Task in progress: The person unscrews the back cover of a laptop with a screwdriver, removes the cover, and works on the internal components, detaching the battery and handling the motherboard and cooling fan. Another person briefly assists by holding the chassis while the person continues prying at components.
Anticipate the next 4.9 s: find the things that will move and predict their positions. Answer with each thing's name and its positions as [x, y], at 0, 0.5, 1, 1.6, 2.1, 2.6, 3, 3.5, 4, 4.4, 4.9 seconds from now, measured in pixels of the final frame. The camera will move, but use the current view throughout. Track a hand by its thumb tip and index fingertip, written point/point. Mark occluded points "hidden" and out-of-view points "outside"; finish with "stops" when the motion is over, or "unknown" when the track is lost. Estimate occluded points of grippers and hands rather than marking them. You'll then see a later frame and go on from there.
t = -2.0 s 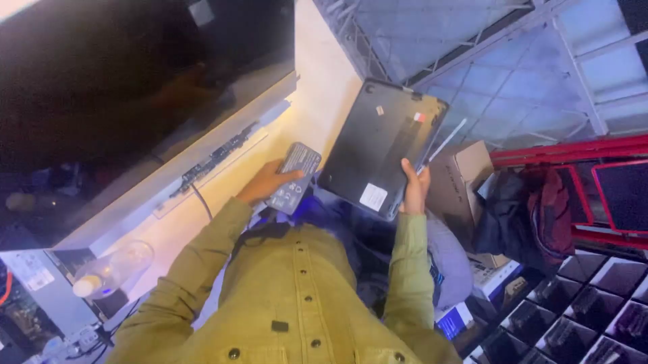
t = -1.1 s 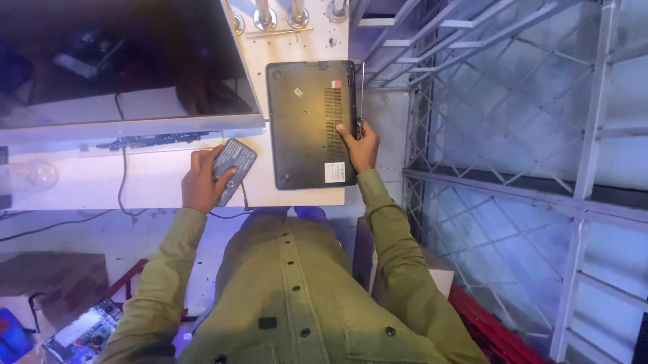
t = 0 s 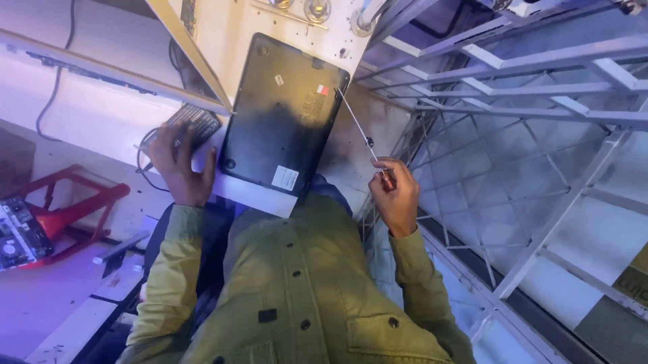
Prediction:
black laptop: [283, 114] [275, 113] [277, 130] [300, 132] [298, 114] [288, 114] [290, 112] [289, 118] stops
black laptop back cover: [283, 114] [275, 113] [277, 130] [300, 132] [298, 114] [288, 114] [290, 112] [289, 118] stops
red-handled screwdriver: [369, 142] [377, 153] [396, 179] [383, 118] [368, 147] [406, 144] [378, 202] [340, 190] [323, 198] [320, 188] [311, 196]
left hand: [214, 147]/[195, 129] [306, 181]/[312, 137] [294, 197]/[309, 160] [291, 196]/[323, 170] [267, 163]/[302, 147] [297, 168]/[298, 134] [309, 163]/[299, 132] [311, 164]/[311, 152] [309, 162]/[310, 160] [312, 166]/[315, 163] [308, 165]/[308, 158]
right hand: [377, 176]/[374, 167] [389, 178]/[387, 170] [409, 180]/[404, 175] [369, 121]/[369, 123] [358, 149]/[359, 151] [421, 135]/[403, 157] [426, 232]/[385, 212] [373, 212]/[345, 204] [331, 211]/[320, 200] [326, 185]/[324, 194] [337, 204]/[293, 188]

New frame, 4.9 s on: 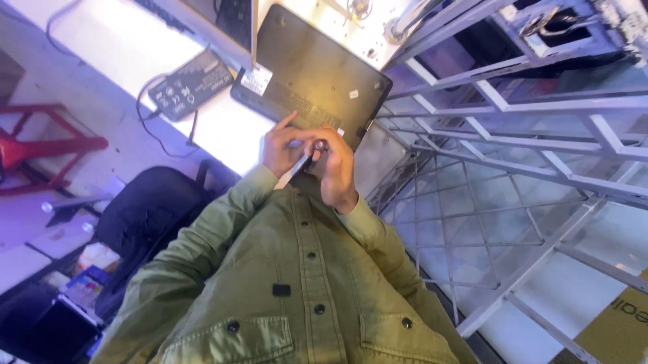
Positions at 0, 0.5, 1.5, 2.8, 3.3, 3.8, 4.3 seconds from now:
red-handled screwdriver: [318, 147] [328, 150] [362, 150] [322, 140] [288, 96] [276, 107] [271, 115]
left hand: [310, 143]/[312, 135] [317, 148]/[311, 141] [311, 145]/[310, 128] [263, 135]/[257, 124] [267, 123]/[278, 115] [272, 119]/[273, 121] [272, 121]/[271, 124]
right hand: [344, 156]/[300, 139] [319, 160]/[315, 126] [402, 164]/[387, 135] [376, 139]/[365, 140] [283, 92]/[278, 97] [274, 97]/[268, 104] [277, 103]/[271, 118]

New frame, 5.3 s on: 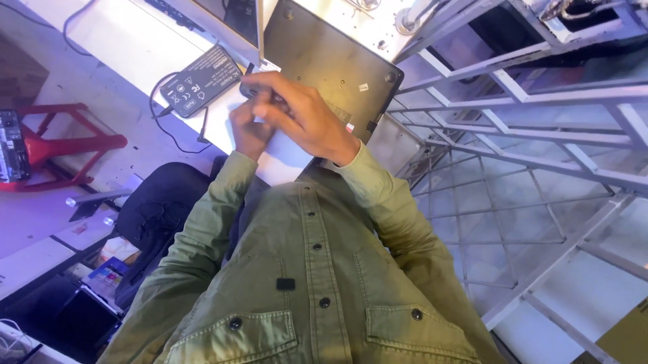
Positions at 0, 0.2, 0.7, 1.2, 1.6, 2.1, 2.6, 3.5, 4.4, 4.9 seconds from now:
red-handled screwdriver: [265, 97] [278, 97] [293, 104] [318, 104] [287, 114] [288, 110] [291, 105] [289, 109] [375, 57] [371, 54]
left hand: [275, 107]/[275, 108] [278, 113]/[280, 119] [285, 118]/[281, 89] [274, 120]/[278, 101] [249, 128]/[249, 124] [249, 129]/[248, 124] [251, 123]/[253, 119] [249, 129]/[250, 127] [351, 77]/[354, 74] [347, 74]/[351, 72]
right hand: [257, 108]/[243, 82] [277, 103]/[264, 55] [307, 103]/[283, 83] [376, 89]/[361, 87] [333, 91]/[320, 94] [328, 88]/[317, 88] [333, 80]/[322, 82] [323, 81]/[320, 81] [393, 44]/[378, 47] [391, 33]/[375, 40]

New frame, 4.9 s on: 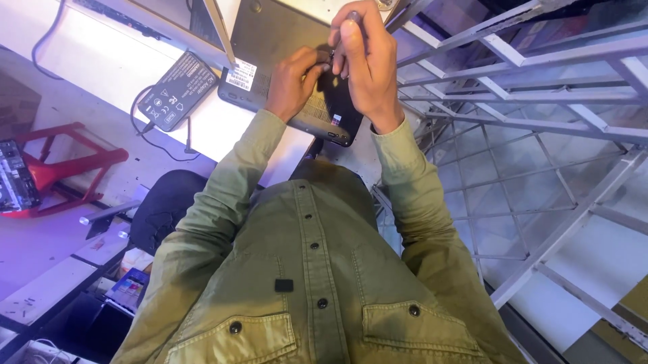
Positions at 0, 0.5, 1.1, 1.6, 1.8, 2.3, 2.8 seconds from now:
red-handled screwdriver: [341, 42] [337, 48] [337, 52] [335, 56] [321, 64] [328, 53] [325, 55]
left hand: [323, 64]/[327, 61] [321, 65]/[327, 65] [321, 70]/[326, 73] [317, 68]/[323, 71] [323, 72]/[319, 72] [337, 68]/[326, 66] [332, 71]/[330, 60]
right hand: [351, 22]/[337, 30] [351, 25]/[337, 36] [342, 20]/[345, 60] [357, 40]/[339, 65] [326, 39]/[332, 77] [339, 37]/[312, 44] [335, 35]/[314, 16]

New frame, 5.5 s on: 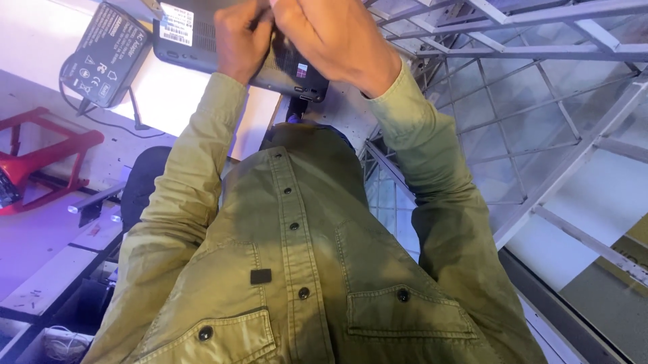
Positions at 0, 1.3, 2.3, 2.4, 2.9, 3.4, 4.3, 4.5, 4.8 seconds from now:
black laptop: [248, 35] [248, 35] [248, 35] [248, 35] [248, 35] [248, 35] [236, 25] [245, 58] [248, 82]
black laptop back cover: [248, 35] [248, 35] [248, 35] [248, 35] [248, 35] [248, 35] [236, 25] [245, 58] [248, 82]
red-handled screwdriver: [273, 8] [298, 16] [286, 12] [285, 12] [286, 0] [292, 16] outside stops
left hand: [269, 9]/[273, 13] outside outside outside outside [264, 27]/outside outside [278, 21]/[246, 3] [265, 26]/[238, 27]
right hand: outside/[307, 16] [331, 24]/[330, 20] [325, 12]/[323, 12] [328, 10]/[323, 11] outside/[324, 2] outside/[334, 10] [338, 18]/[343, 16] [338, 62]/[328, 66] [332, 56]/[331, 70]

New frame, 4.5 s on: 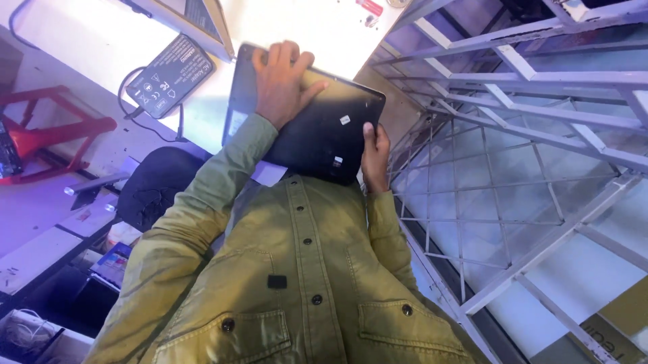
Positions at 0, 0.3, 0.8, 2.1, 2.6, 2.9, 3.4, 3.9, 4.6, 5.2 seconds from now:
black laptop: [303, 115] [300, 133] [288, 133] [287, 132] [287, 132] [286, 132] [281, 107] [283, 122] [280, 124] [287, 108]
black laptop back cover: [303, 115] [300, 133] [288, 133] [287, 132] [287, 132] [286, 132] [287, 154] [228, 248] [85, 256] [155, 207]
left hand: [328, 83]/[306, 65] [315, 84]/[292, 79] [290, 85]/[271, 84] [275, 81]/[267, 86] [276, 78]/[270, 86] [279, 77]/[268, 84] [290, 140]/[264, 133] [231, 289]/[212, 274] [99, 273]/[92, 270] [155, 213]/[155, 209]
right hand: [370, 124]/[360, 124] [367, 120]/[362, 129] [348, 122]/[349, 105] [339, 66]/[350, 72] [343, 64]/[351, 74] [336, 57]/[353, 74] [374, 85]/[364, 81] [344, 131]/[342, 122] [340, 135]/[337, 136] [337, 158]/[346, 155]

